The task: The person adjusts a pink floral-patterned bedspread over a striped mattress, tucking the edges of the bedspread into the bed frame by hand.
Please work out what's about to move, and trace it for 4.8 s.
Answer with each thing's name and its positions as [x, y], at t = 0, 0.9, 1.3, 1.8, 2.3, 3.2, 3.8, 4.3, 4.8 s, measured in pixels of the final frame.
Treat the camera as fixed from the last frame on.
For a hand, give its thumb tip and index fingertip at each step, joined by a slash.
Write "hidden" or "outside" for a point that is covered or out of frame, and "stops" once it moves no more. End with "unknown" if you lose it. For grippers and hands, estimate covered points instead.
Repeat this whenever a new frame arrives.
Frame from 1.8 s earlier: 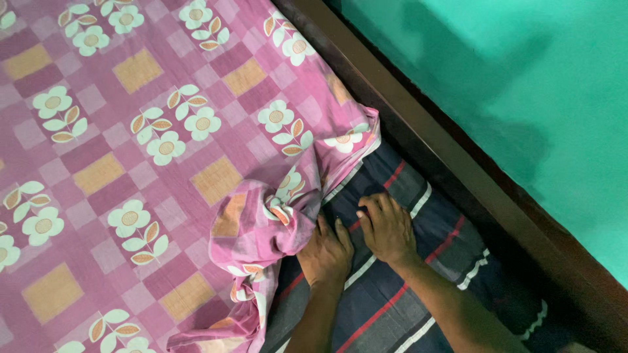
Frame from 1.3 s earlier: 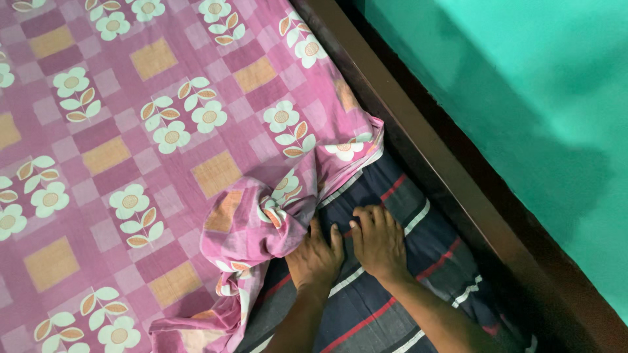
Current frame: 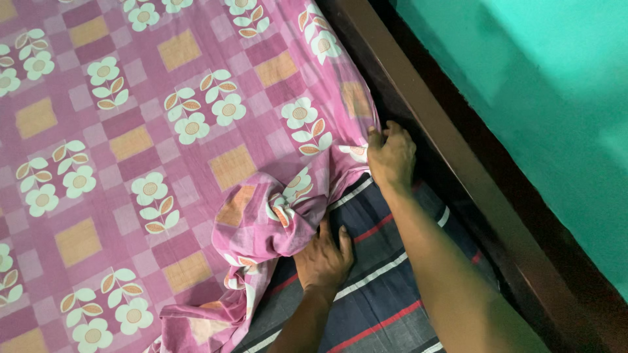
left hand: [344, 230]/[322, 210] [343, 230]/[324, 213] [343, 230]/[324, 216] [345, 235]/[325, 214] [344, 234]/[324, 217] [355, 233]/[329, 211] [391, 156]/[383, 162] [376, 118]/[371, 92] [388, 121]/[362, 103]
right hand: [372, 128]/[388, 121] [355, 127]/[355, 130] [359, 117]/[332, 117] [305, 145]/[291, 150] [364, 182]/[377, 148] [364, 197]/[372, 151] [372, 199]/[376, 156] [371, 193]/[374, 158] [369, 195]/[375, 161]

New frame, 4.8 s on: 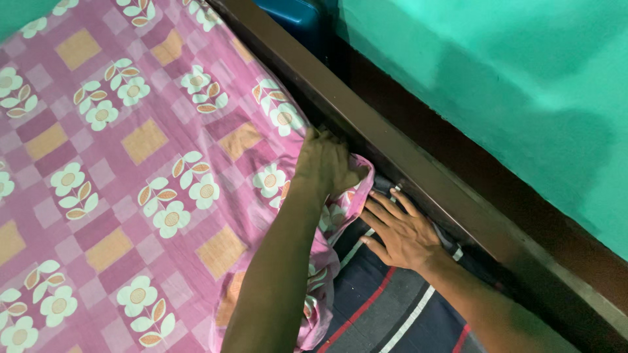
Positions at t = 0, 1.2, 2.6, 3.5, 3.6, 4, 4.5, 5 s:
left hand: [366, 168]/[339, 154] [330, 189]/[320, 171] [283, 300]/[257, 264] [284, 279]/[267, 250] [285, 259]/[260, 243] [274, 220]/[236, 225] [283, 216]/[243, 214] [282, 219]/[243, 215]
right hand: [363, 240]/[361, 206] [362, 246]/[361, 209] [364, 248]/[361, 213] [368, 253]/[366, 219] [368, 253]/[366, 218] [362, 252]/[361, 212] [362, 251]/[362, 213] [325, 168]/[333, 134]

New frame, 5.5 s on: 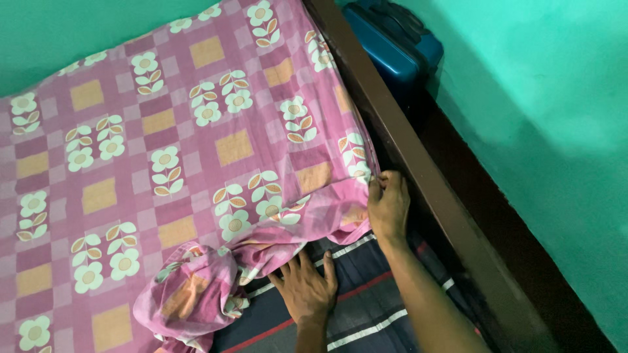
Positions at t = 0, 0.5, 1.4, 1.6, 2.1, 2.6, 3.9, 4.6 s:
pink floral bedspread: [178, 231] [180, 238] [178, 240] [178, 241] [180, 235] [179, 234] [173, 243] [173, 246]
left hand: [327, 253]/[295, 240] [330, 257]/[297, 243] [331, 260]/[298, 247] [331, 261]/[297, 245] [331, 263]/[299, 250] [331, 266]/[295, 242] [326, 267]/[293, 248] [324, 271]/[292, 251]
right hand: [374, 177]/[382, 178] [383, 184]/[382, 174] [365, 193]/[357, 190] [362, 190]/[344, 191] [336, 188]/[332, 186] [305, 216]/[319, 202] [343, 158]/[358, 153] [361, 153]/[360, 156]

